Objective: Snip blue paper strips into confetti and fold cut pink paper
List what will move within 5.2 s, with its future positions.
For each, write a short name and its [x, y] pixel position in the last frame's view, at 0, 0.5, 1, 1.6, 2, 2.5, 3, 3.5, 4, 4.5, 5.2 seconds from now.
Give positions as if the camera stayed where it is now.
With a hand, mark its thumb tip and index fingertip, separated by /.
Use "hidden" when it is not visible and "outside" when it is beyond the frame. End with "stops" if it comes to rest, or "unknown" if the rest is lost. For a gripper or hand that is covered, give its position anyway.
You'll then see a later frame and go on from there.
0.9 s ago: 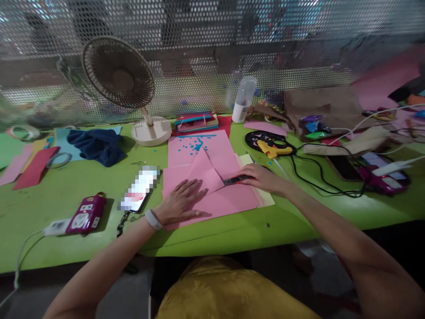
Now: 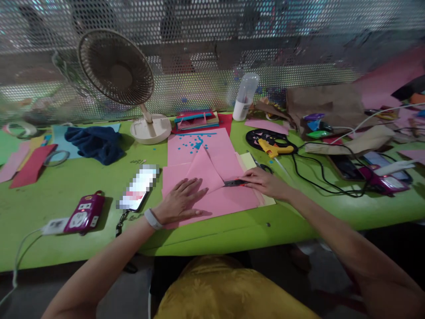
orange and black utility knife: [240, 183] [237, 185] [235, 188] [231, 189] [228, 190] [226, 192] [225, 193] [223, 193] [220, 196] [224, 193] [221, 196]
right hand: [247, 184]/[236, 180] [242, 187]/[233, 183] [241, 191]/[231, 185] [237, 193]/[227, 187] [235, 194]/[225, 189] [231, 196]/[221, 190] [228, 196]/[218, 190] [230, 197]/[218, 192] [225, 201]/[215, 195] [231, 196]/[220, 191] [228, 198]/[217, 193]

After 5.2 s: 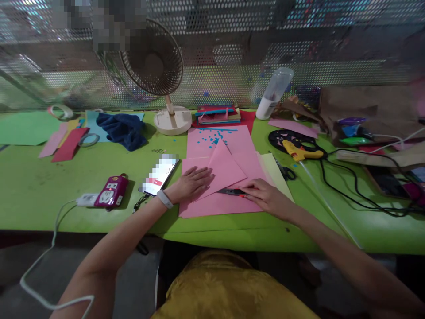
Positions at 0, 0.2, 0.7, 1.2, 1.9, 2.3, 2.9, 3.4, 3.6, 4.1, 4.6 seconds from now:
orange and black utility knife: [240, 192] [235, 191] [232, 194] [230, 196] [223, 200] [216, 200] [214, 211] [265, 163] [264, 164] [269, 167] [269, 167]
left hand: [207, 187]/[215, 176] [207, 187]/[215, 176] [206, 187]/[216, 176] [207, 187]/[215, 176] [207, 188]/[216, 177] [206, 188]/[216, 177] [206, 188]/[215, 176] [208, 195]/[200, 176] [208, 192]/[200, 182] [205, 190]/[203, 169] [204, 182]/[200, 156]
right hand: [247, 196]/[235, 190] [243, 196]/[232, 191] [240, 198]/[228, 193] [238, 200]/[226, 193] [230, 202]/[219, 196] [226, 203]/[214, 198] [226, 214]/[213, 208] [268, 168]/[264, 162] [257, 172]/[255, 162] [229, 174]/[230, 167] unknown

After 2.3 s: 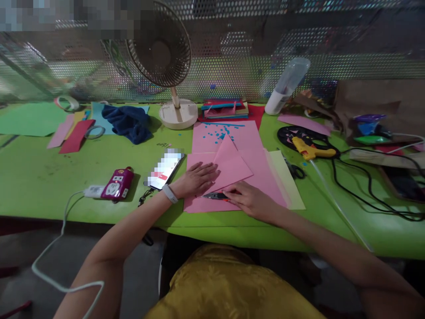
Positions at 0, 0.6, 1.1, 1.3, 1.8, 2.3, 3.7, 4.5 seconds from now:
orange and black utility knife: [223, 197] [220, 208] [274, 161] [273, 162] [279, 165] stops
folded pink paper sheet: [227, 166] [227, 166] [227, 165] [227, 165] [225, 170] [226, 169] [230, 187] [223, 183]
triangular pink paper piece: hidden hidden hidden hidden [235, 164] hidden [257, 129] [257, 129]
left hand: [212, 184]/[222, 173] [212, 184]/[221, 172] [214, 191]/[205, 172] [213, 188]/[205, 177] [211, 186]/[209, 165] [210, 178]/[206, 152] [218, 197]/[229, 186] [213, 192]/[220, 190]
right hand: [232, 200]/[220, 195] [231, 211]/[219, 205] [277, 165]/[273, 159] [264, 170]/[263, 159] [235, 171]/[237, 163] unknown

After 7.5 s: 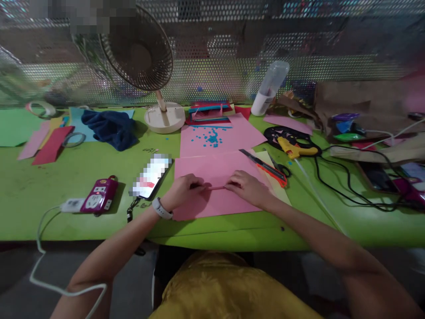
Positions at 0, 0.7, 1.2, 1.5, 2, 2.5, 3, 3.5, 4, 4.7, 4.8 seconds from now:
left hand: [207, 186]/[205, 188] [186, 186]/[181, 188] [230, 224]/[226, 186] [231, 222]/[223, 185] [231, 220]/[224, 185] [231, 218]/[223, 185] [230, 217]/[223, 185] [231, 219]/[221, 186] [231, 219]/[219, 186] [227, 218]/[210, 184] [226, 218]/[209, 184]
right hand: [226, 186]/[227, 187] [227, 185]/[230, 187] [226, 184]/[230, 187] [226, 185]/[230, 187] [237, 186]/[240, 185] [254, 181]/[258, 184] [223, 216]/[221, 188] [223, 218]/[219, 187] unknown

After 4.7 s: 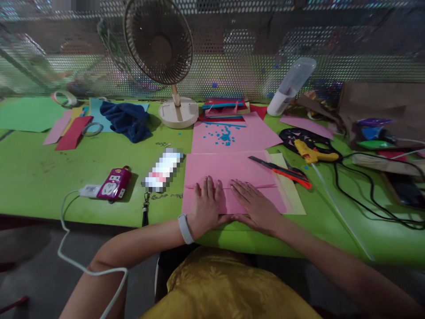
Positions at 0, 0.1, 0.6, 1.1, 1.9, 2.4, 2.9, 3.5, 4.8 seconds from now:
left hand: [237, 217]/[220, 181] [236, 217]/[220, 181] [227, 214]/[219, 182] [225, 216]/[216, 183] [224, 214]/[212, 183] [218, 214]/[200, 183] [211, 192]/[200, 178] [221, 182]/[212, 184] [221, 184]/[212, 185]
right hand: [232, 217]/[230, 187] [232, 217]/[230, 186] [231, 217]/[230, 186] [231, 216]/[230, 186] [244, 210]/[244, 180] [258, 205]/[262, 176] [256, 201]/[259, 175] [226, 188]/[242, 190] [227, 189]/[241, 192]

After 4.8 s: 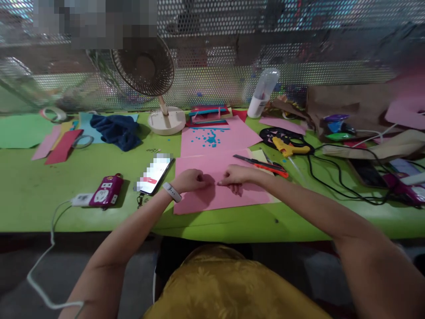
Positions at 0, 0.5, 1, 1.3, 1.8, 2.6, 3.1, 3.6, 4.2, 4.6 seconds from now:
left hand: [208, 182]/[201, 184] [215, 185]/[203, 191] [190, 188]/[173, 197] [176, 185]/[161, 195] [203, 187]/[206, 185] [202, 181]/[205, 179] [204, 184]/[213, 173] [216, 200]/[216, 173] stops
right hand: [213, 186]/[227, 188] [215, 186]/[229, 188] [217, 187]/[228, 187] [217, 187]/[229, 188] [227, 185]/[225, 185] [226, 180]/[226, 181] [224, 177]/[225, 178] [225, 177]/[228, 178] [229, 174]/[236, 178] [232, 177]/[238, 178]

